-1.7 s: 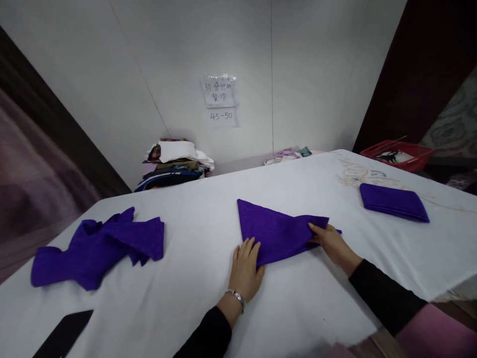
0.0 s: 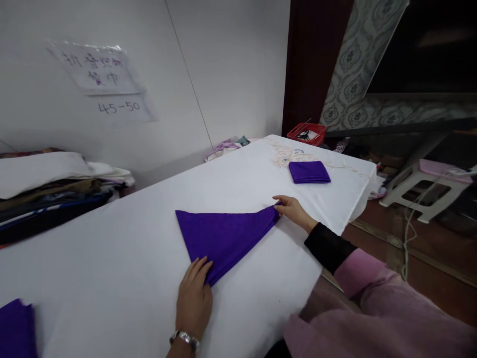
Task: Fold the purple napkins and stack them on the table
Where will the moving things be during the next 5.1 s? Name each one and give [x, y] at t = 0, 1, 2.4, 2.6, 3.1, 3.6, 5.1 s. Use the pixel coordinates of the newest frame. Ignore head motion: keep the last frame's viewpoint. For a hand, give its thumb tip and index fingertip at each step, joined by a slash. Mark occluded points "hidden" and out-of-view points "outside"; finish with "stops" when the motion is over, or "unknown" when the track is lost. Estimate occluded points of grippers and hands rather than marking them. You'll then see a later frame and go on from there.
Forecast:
purple napkin folded into a triangle: [221, 236] [225, 238] [238, 249] [239, 252] [239, 255] [241, 256] [209, 258]
left hand: [203, 283]/[212, 262] [215, 280]/[216, 266] [204, 251]/[191, 241] [196, 244]/[183, 235] [180, 229]/[171, 225] [178, 231]/[175, 233] [242, 296]/[238, 275]
right hand: [275, 207]/[271, 199] [277, 218]/[273, 215] unknown

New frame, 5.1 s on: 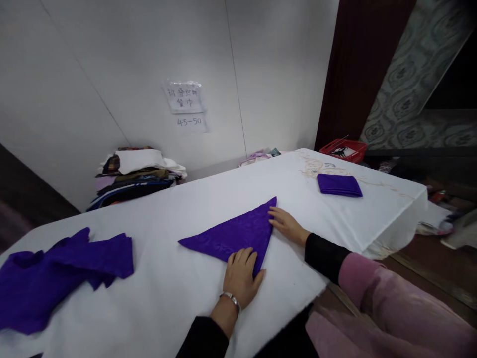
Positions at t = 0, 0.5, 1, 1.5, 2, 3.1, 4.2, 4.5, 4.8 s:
left hand: [262, 270]/[260, 254] [254, 266]/[257, 270] [249, 274]/[255, 273] [251, 273]/[256, 273] [253, 270]/[256, 272] [253, 271]/[256, 274] [254, 285]/[257, 286] [251, 287]/[249, 297] [255, 279]/[251, 285]
right hand: [270, 220]/[266, 213] [270, 197]/[272, 192] [272, 204]/[270, 198] [271, 203]/[268, 197] [278, 196]/[278, 191] [267, 213]/[265, 203] unknown

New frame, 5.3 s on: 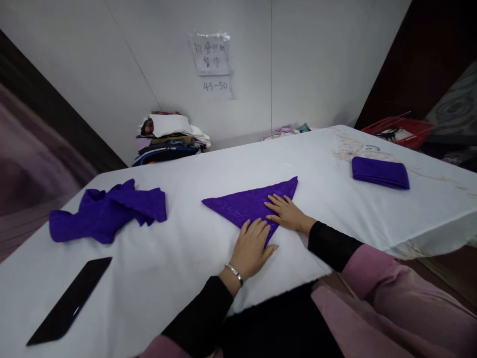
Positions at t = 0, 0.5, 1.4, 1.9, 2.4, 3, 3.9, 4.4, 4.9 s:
left hand: [277, 248]/[272, 231] [283, 285]/[275, 244] [241, 213]/[229, 201] [214, 203]/[199, 199] unknown

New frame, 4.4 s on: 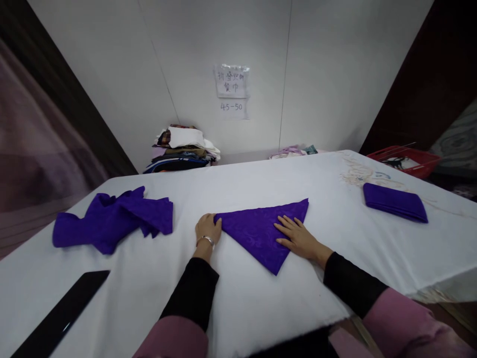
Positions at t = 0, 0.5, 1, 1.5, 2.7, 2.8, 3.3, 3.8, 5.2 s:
left hand: [219, 218]/[216, 214] [216, 218]/[215, 218] [213, 215]/[213, 219] [244, 227]/[238, 215] unknown

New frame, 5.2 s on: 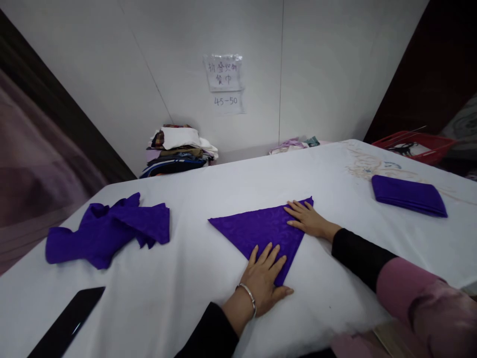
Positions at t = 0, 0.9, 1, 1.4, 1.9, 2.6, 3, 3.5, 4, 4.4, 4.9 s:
right hand: [288, 223]/[284, 209] [311, 188]/[308, 183] [296, 201]/[294, 192] [262, 244]/[255, 226] [274, 205]/[276, 197] [264, 217]/[263, 204] [276, 216]/[273, 205] [277, 221]/[274, 208] [281, 208]/[280, 198] [295, 190]/[293, 187] [275, 234]/[270, 218]

